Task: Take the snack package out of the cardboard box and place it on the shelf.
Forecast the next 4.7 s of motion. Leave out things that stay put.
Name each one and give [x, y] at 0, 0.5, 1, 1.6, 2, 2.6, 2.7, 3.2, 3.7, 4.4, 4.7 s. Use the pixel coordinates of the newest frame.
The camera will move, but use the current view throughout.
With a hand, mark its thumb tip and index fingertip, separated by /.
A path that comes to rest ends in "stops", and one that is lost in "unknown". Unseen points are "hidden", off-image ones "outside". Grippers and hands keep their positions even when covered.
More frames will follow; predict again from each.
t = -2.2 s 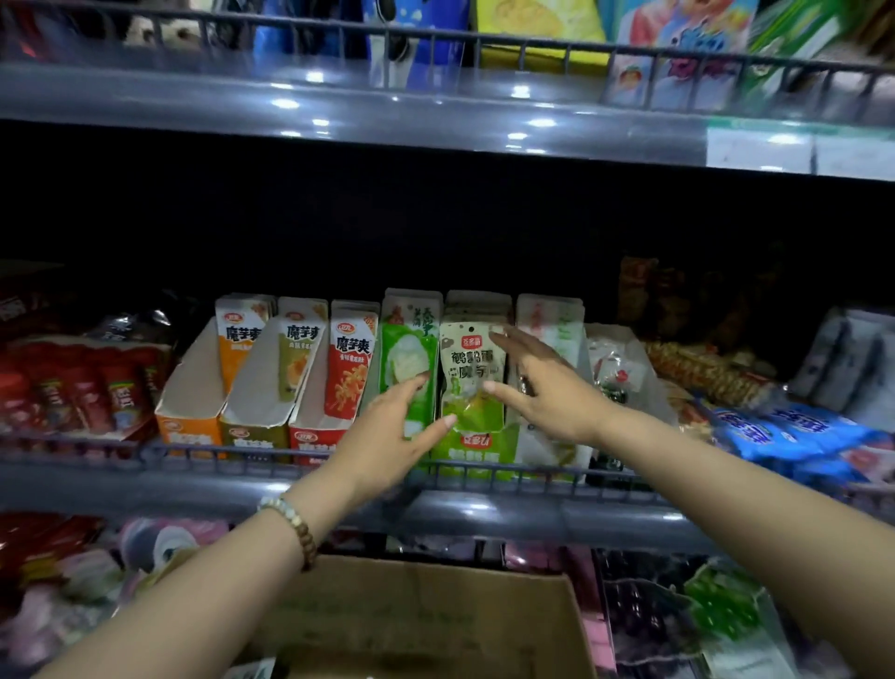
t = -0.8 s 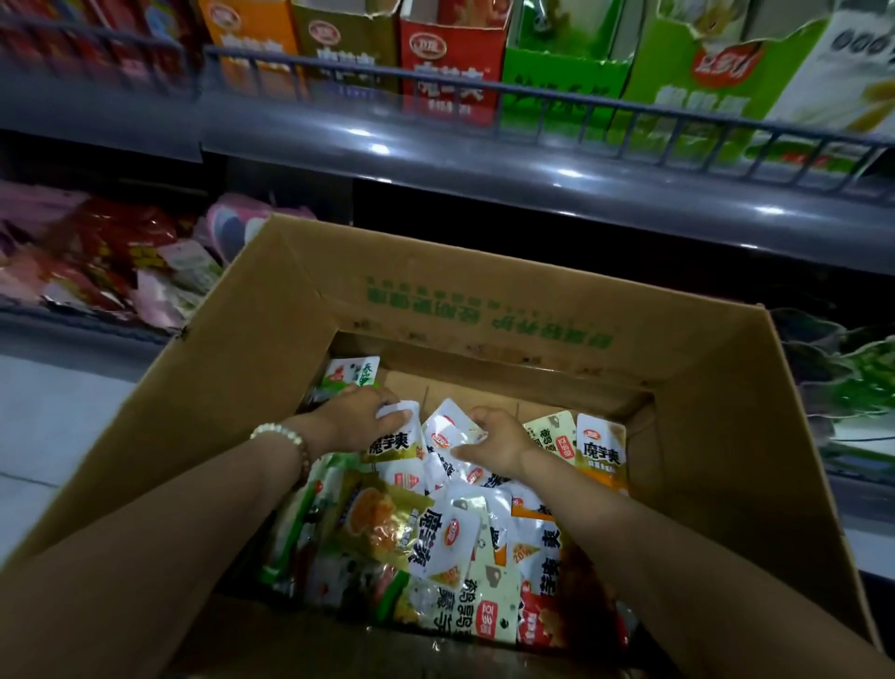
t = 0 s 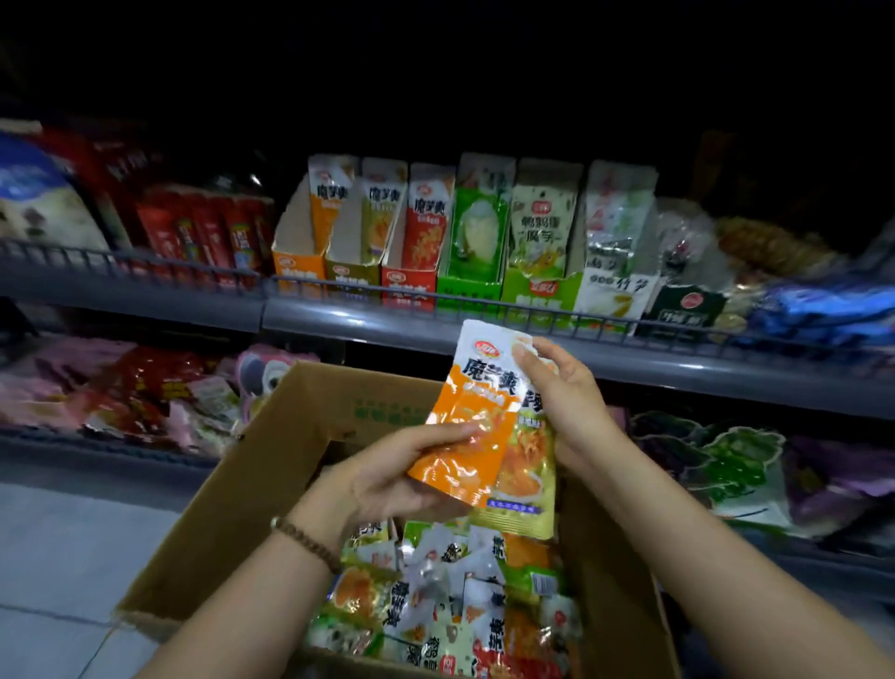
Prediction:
orange konjac snack packet: [473, 417] [505, 365] [442, 313] [358, 171] [333, 194] [331, 202] [330, 203] stops
pair of gold konjac snack packets: [520, 455] [465, 346] [357, 250] [226, 208] [244, 207] [303, 195] [325, 191] [385, 174] [382, 219] stops
left hand: [494, 443]/[497, 445] [530, 419]/[518, 389] [422, 314]/[410, 288] [241, 208]/[257, 224] [249, 199]/[269, 228] [300, 188]/[309, 209] [321, 181]/[330, 199] [350, 230]/[345, 197] [349, 232]/[345, 193] [379, 267]/[365, 216] [398, 406]/[389, 360]
right hand: [508, 350]/[510, 345] [516, 352]/[512, 336] [461, 289]/[460, 248] [373, 151]/[392, 134] [331, 170]/[343, 149] [300, 147]/[302, 135] [324, 155]/[322, 134] [382, 138]/[388, 110] [378, 183]/[382, 156] [435, 239]/[438, 200] [463, 403]/[457, 362]

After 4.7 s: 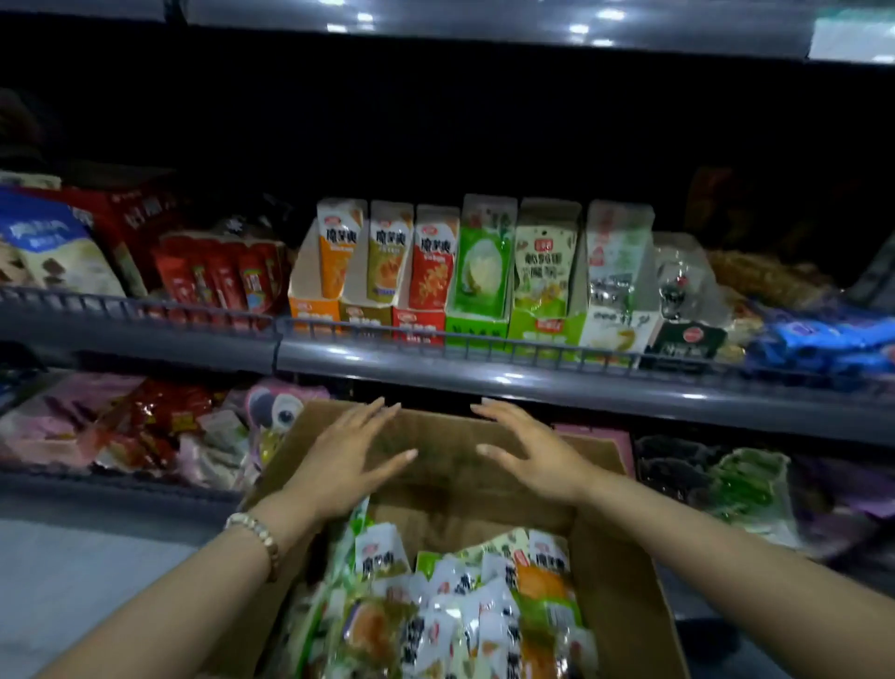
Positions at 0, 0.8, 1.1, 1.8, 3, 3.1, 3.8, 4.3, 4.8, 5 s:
green quail egg snack packet: hidden hidden hidden [442, 479] [473, 581] stops
gold konjac snack packet: hidden hidden hidden [548, 507] [528, 459] [518, 460] [477, 450] [469, 409] [454, 406] [412, 419]
bunch of orange konjac snack packets: hidden hidden hidden [480, 531] [473, 462] [473, 462] [461, 465] [451, 463] [400, 438] [388, 436]
left hand: [415, 453]/[402, 401] [441, 638]/[435, 604] [446, 623]/[431, 611] [478, 413]/[485, 402] [488, 360]/[488, 338] [478, 370]/[476, 349] [471, 415]/[477, 423] [473, 415]/[483, 415] [399, 398]/[416, 407] [399, 384]/[431, 407]
right hand: [477, 445]/[469, 402] [478, 646]/[475, 601] [480, 628]/[493, 619] [546, 417]/[537, 411] [533, 370]/[523, 381] [531, 371]/[521, 387] [484, 398]/[486, 410] [479, 405]/[458, 409] [456, 393]/[445, 380] [415, 378]/[388, 398]

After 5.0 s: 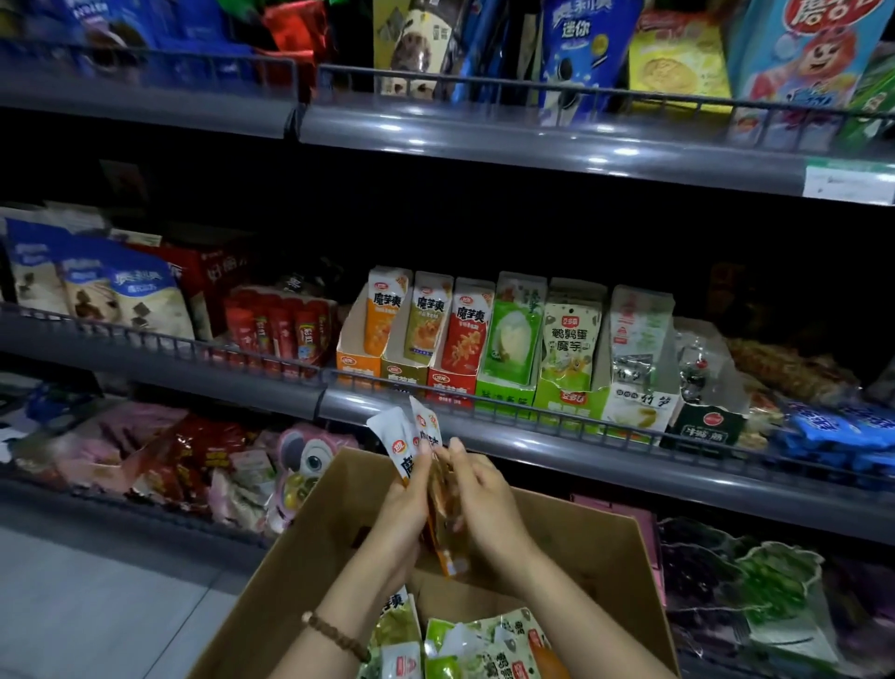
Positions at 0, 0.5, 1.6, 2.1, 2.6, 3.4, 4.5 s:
gold konjac snack packet: [442, 476] [425, 449] [428, 322] stops
bunch of orange konjac snack packets: [420, 490] [376, 460] [374, 345] [419, 374] [470, 459] [456, 500] [437, 390]
left hand: [435, 443]/[460, 466] [419, 433]/[422, 430] [385, 327]/[386, 328] [399, 330]/[414, 344] [443, 420]/[448, 431] [466, 513]/[495, 513] [437, 400]/[431, 372]
right hand: [449, 438]/[422, 454] [441, 398]/[438, 377] [438, 293]/[435, 279] [419, 363]/[421, 350] [469, 459]/[467, 448] [475, 454]/[507, 403] [447, 342]/[451, 319]

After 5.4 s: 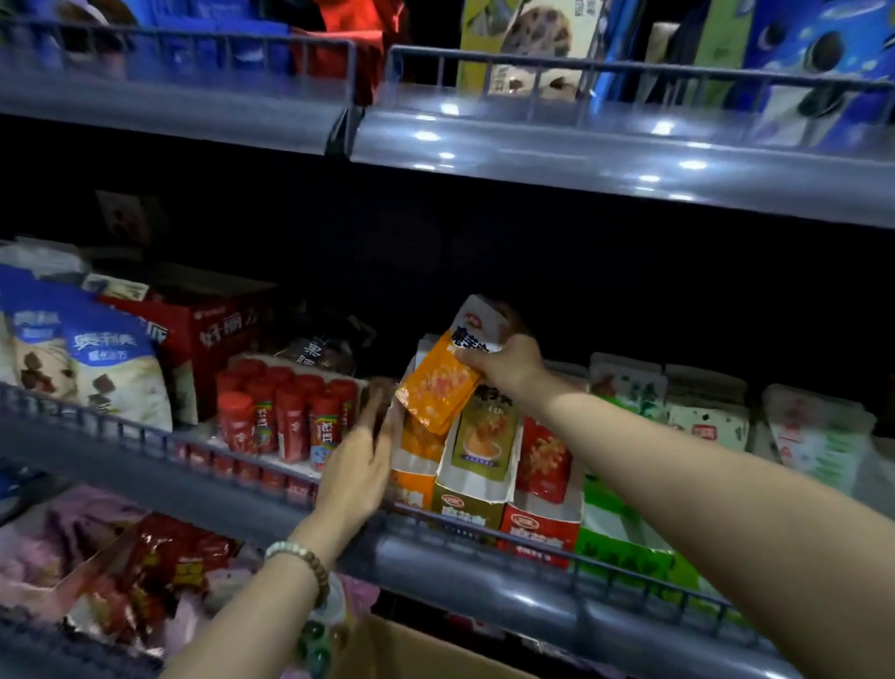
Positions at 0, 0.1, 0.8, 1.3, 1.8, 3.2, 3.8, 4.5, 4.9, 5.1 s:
green quail egg snack packet: outside outside outside outside outside outside outside outside outside [827, 433]
bunch of orange konjac snack packets: [452, 367] [446, 362] [427, 409] stops
left hand: [396, 410]/[394, 380] [398, 415]/[399, 395] [384, 423]/[396, 391] [422, 451]/[390, 404] outside outside outside outside [822, 485]/[702, 438] [740, 466]/[670, 431]
right hand: [453, 348]/[483, 320] [447, 347]/[475, 318] [431, 393]/[442, 329] [477, 392]/[488, 330] outside outside outside outside outside [819, 411]/[804, 375]

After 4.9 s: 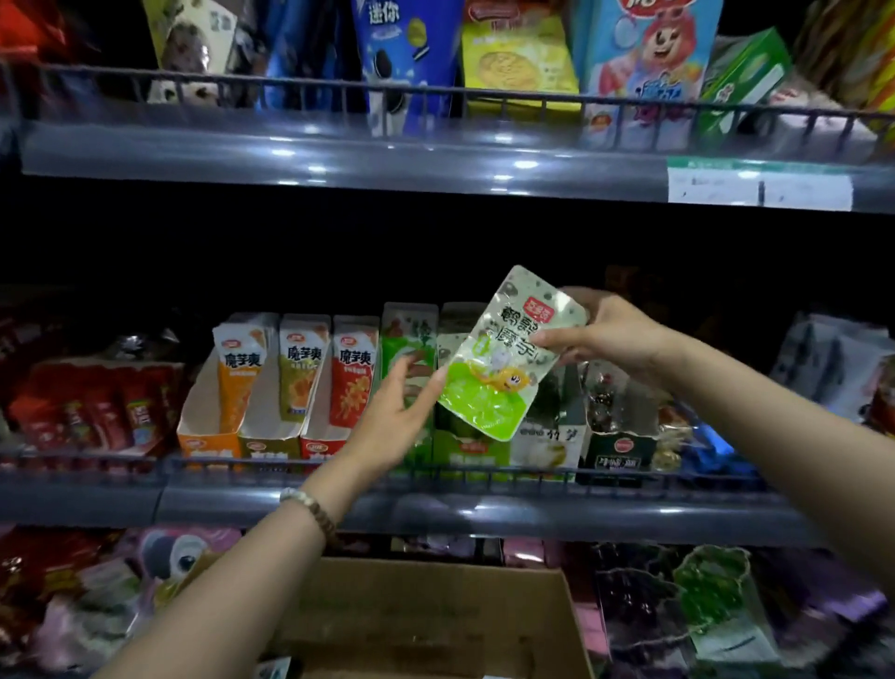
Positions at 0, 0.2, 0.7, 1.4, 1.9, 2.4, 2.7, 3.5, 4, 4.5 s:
green quail egg snack packet: [510, 353] [490, 335] [468, 389] [471, 380] stops
gold konjac snack packet: hidden hidden hidden hidden outside outside outside [438, 596] [418, 567] [258, 514]
green-edged bamboo shoot packet: hidden hidden hidden hidden hidden hidden hidden outside [353, 572] [188, 518]
left hand: [452, 370]/[427, 355] [447, 370]/[429, 355] [456, 402]/[439, 354] [447, 481]/[428, 415] outside outside outside [418, 640]/[424, 644] [363, 545]/[400, 539] [238, 529]/[244, 513]
right hand: [531, 343]/[528, 312] [501, 320]/[506, 295] [471, 382]/[471, 330] [485, 442]/[484, 378] outside/[442, 669] outside outside [432, 566]/[431, 551] [405, 524]/[390, 532] [292, 460]/[319, 400]

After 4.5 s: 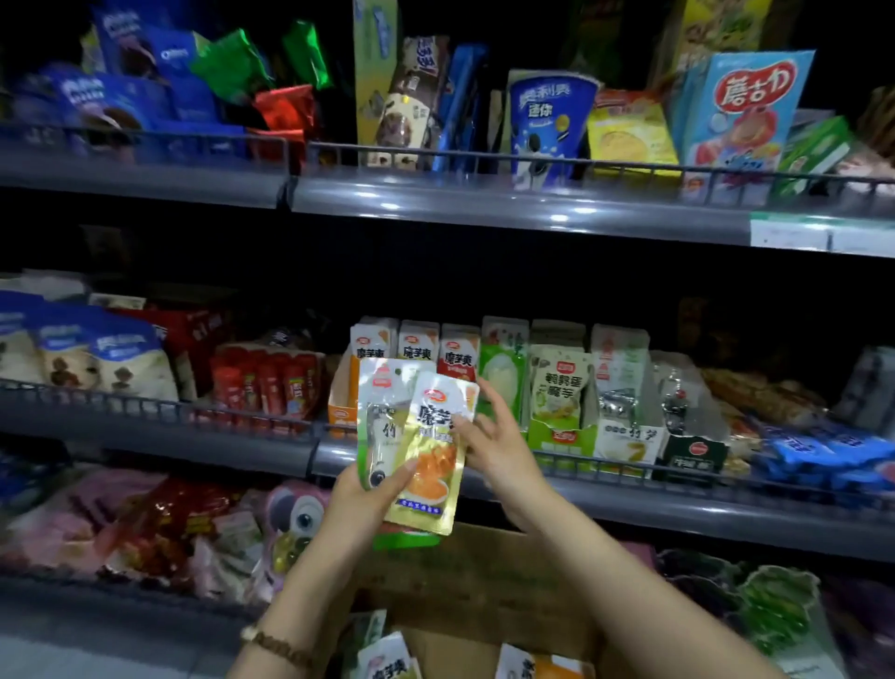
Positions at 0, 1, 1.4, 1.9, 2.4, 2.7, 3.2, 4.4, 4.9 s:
gold konjac snack packet: [431, 452] [412, 371] stops
green-edged bamboo shoot packet: [387, 448] [345, 377] [369, 377] [553, 390] [641, 361] [620, 385] [620, 378] stops
orange konjac snack packet: hidden hidden hidden hidden hidden hidden hidden outside [514, 588]
green quail egg snack packet: hidden hidden hidden hidden hidden hidden hidden outside [482, 544]
left hand: [416, 462]/[417, 453] [353, 379]/[356, 384] [376, 385]/[379, 381] [547, 401]/[539, 379] [623, 426]/[592, 373] [623, 429]/[598, 369] [604, 459]/[586, 410] outside [503, 543]/[504, 542]
right hand: [451, 419]/[466, 380] [415, 349]/[413, 326] [413, 337]/[416, 314] [554, 373]/[552, 372] [647, 351]/[644, 341] [625, 377]/[628, 357] [644, 422]/[641, 389] outside [529, 520]/[517, 516]

